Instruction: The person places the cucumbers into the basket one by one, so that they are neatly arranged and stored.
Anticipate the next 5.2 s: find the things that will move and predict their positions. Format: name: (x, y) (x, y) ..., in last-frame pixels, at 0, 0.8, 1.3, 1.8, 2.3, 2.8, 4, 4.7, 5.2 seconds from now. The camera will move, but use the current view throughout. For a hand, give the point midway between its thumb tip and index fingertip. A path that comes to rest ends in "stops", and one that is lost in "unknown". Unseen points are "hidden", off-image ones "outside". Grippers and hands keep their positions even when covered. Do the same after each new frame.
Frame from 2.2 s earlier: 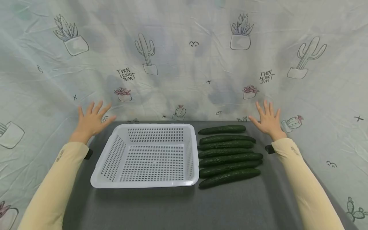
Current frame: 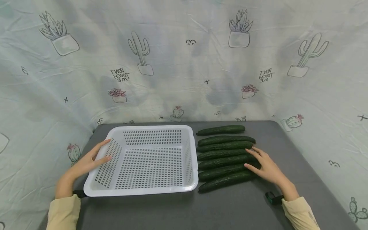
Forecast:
dark green cucumber: (229, 181) (229, 181) (229, 181) (229, 181) (229, 180) (230, 181) (231, 179) (232, 162) (231, 149)
right hand: (245, 159) (240, 178) (237, 180) (238, 180) (238, 179) (239, 180) (238, 180) (239, 162) (241, 153)

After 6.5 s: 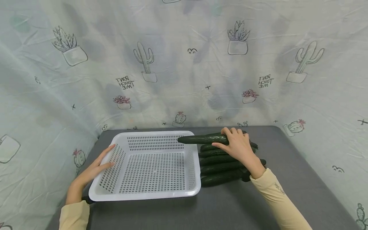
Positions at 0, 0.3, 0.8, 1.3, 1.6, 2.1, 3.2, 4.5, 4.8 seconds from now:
dark green cucumber: (211, 139) (205, 139) (196, 136) (187, 136) (179, 136) (170, 135) (153, 139) (156, 150) (156, 150)
right hand: (215, 141) (208, 140) (199, 138) (188, 136) (181, 136) (171, 133) (154, 138) (156, 147) (157, 150)

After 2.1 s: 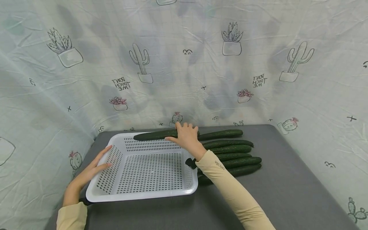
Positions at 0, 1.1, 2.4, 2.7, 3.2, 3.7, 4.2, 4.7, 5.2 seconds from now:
dark green cucumber: (166, 135) (150, 139) (153, 150) (153, 151) (153, 151) (154, 152) (154, 153) stops
right hand: (168, 133) (151, 138) (153, 147) (154, 150) stops

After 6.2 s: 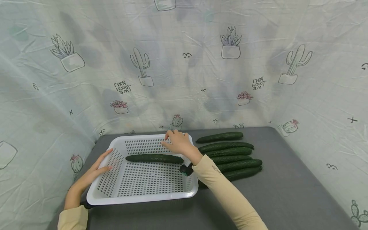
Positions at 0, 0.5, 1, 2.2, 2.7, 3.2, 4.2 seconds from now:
right hand: (160, 143) (168, 143) (178, 145) (206, 156) (216, 167) (219, 178) (224, 180)

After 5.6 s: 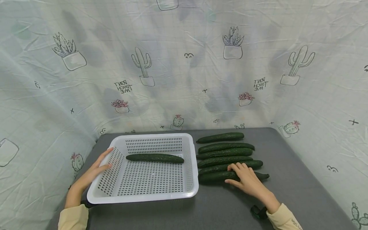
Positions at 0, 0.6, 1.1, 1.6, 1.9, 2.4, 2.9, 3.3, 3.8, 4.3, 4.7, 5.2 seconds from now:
dark green cucumber with a pointed stem: (233, 176) (235, 164) (239, 156) (237, 150) (232, 148) (217, 145) (200, 143) (185, 143) (166, 147) (158, 150) (155, 154) (153, 157)
right hand: (225, 179) (229, 167) (232, 157) (227, 151) (220, 150) (205, 147) (187, 144) (172, 144) (154, 148) (145, 150) (140, 152) (138, 155)

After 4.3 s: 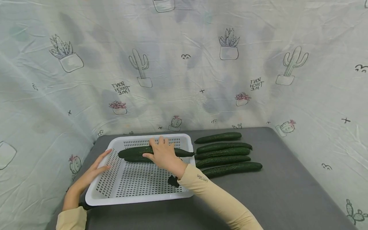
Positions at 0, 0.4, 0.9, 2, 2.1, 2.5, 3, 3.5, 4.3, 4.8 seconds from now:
dark green cucumber with a pointed stem: (156, 151) (153, 155) (151, 157) (153, 163) stops
right hand: (143, 151) (138, 153) (136, 155) (141, 162) (142, 163) (143, 164) (145, 164) (143, 163) (145, 158) (154, 156)

